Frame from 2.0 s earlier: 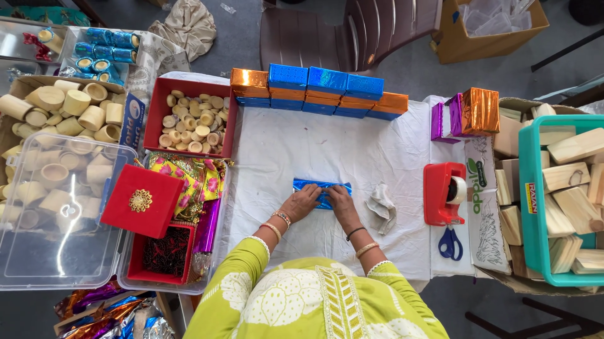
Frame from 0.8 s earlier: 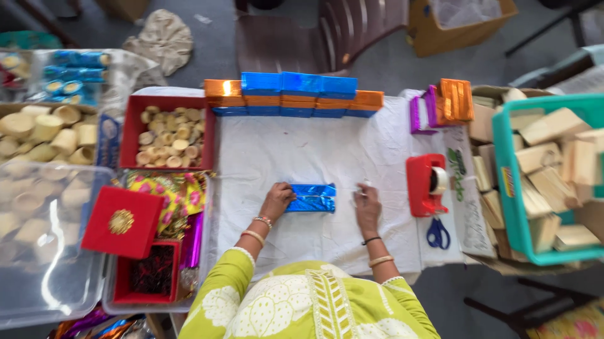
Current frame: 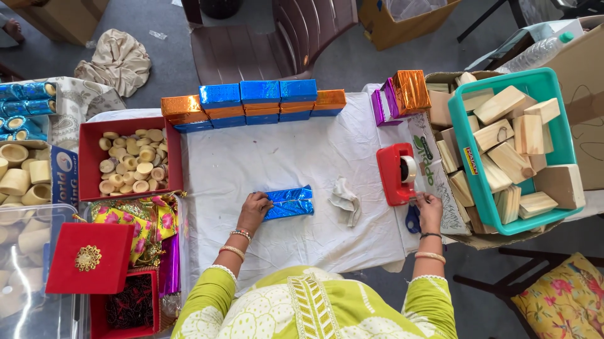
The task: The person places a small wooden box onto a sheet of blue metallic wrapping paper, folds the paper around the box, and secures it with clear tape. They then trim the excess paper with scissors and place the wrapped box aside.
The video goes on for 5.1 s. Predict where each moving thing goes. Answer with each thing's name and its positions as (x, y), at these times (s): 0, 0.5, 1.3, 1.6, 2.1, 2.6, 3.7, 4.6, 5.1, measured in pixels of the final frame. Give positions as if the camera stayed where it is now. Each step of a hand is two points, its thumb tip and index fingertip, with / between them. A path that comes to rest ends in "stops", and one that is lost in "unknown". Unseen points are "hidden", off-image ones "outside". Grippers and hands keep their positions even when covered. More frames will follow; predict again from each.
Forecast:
strip of clear tape: (413, 192) (411, 198) (355, 214) (283, 200) (275, 200) (279, 197) hidden hidden hidden
left hand: (273, 204)/(269, 203) (270, 204)/(267, 203) (272, 202)/(268, 202) (270, 203)/(268, 203) (272, 203)/(269, 202) (272, 203)/(270, 202) (284, 209)/(277, 190) (285, 205)/(288, 200) (287, 206)/(288, 201)
right hand: (418, 191)/(417, 193) (414, 200)/(423, 198) (355, 215)/(356, 212) (289, 201)/(290, 199) (279, 199)/(279, 197) (283, 193)/(286, 185) (297, 207)/(299, 191) (299, 201)/(295, 194) (298, 198)/(297, 195)

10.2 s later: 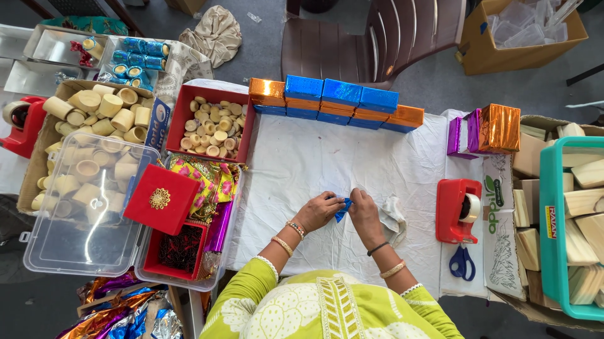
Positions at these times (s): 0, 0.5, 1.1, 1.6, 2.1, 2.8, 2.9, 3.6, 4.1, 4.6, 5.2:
right hand: (353, 204)/(354, 199) (354, 218)/(354, 201) (366, 209)/(363, 194) (362, 208)/(354, 211) (358, 207)/(357, 207) (353, 208)/(353, 196) (351, 207)/(353, 196) (349, 206)/(352, 197) stops

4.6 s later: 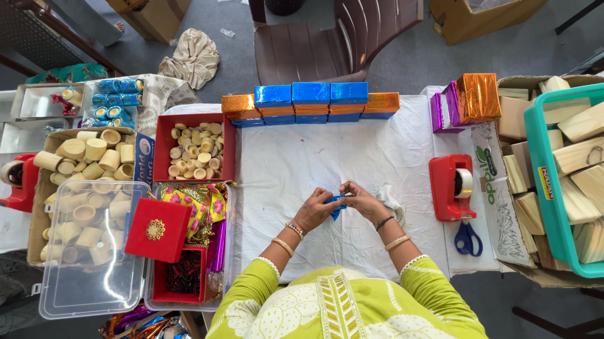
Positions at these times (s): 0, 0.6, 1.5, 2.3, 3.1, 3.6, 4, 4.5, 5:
strip of clear tape: hidden hidden (462, 203) (461, 213) (464, 211) (464, 214) (466, 216) (390, 210) (344, 198)
right hand: (341, 201)/(341, 191) (340, 198)/(340, 190) (466, 208)/(469, 208) (464, 218)/(470, 218) (465, 217)/(469, 217) (464, 218)/(468, 219) (465, 217)/(467, 219) (390, 213)/(392, 211) (342, 199)/(343, 198)

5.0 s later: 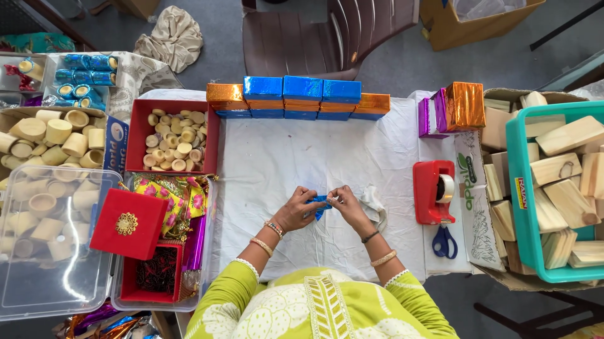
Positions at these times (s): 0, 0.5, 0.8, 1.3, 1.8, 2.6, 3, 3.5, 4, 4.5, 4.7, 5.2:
left hand: (314, 212)/(325, 204) (313, 212)/(322, 205) (313, 213)/(326, 202) (314, 213)/(320, 200) (308, 218)/(311, 203) (309, 204)/(306, 193) (310, 203)/(309, 200) (306, 205)/(309, 198) (305, 207)/(296, 199) (305, 205)/(301, 204) (307, 204)/(306, 203) (311, 218)/(312, 209)
right hand: (327, 200)/(329, 198) (326, 202)/(327, 196) (324, 202)/(331, 187) (327, 200)/(330, 194) (322, 204)/(322, 193) (317, 207)/(316, 201) (315, 209)/(317, 204) (317, 208)/(316, 204) (319, 211)/(311, 203) stops

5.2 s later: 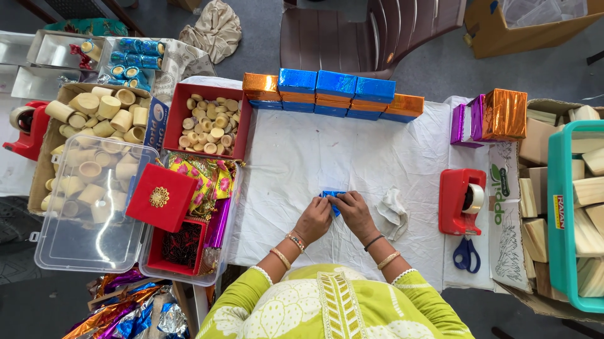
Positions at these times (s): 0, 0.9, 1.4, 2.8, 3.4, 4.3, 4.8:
strip of clear tape: hidden hidden hidden (466, 213) (458, 227) (429, 239) (333, 195)
left hand: (328, 213)/(330, 204) (321, 217)/(328, 197) (317, 217)/(327, 197) (315, 219)/(326, 197) (314, 218)/(324, 197) (316, 221)/(326, 198) (317, 223)/(327, 199)
right hand: (339, 205)/(330, 195) (349, 195)/(345, 190) (356, 207)/(347, 202) (469, 221)/(468, 220) (460, 228)/(466, 229) (435, 237)/(436, 238) (337, 196)/(339, 194)

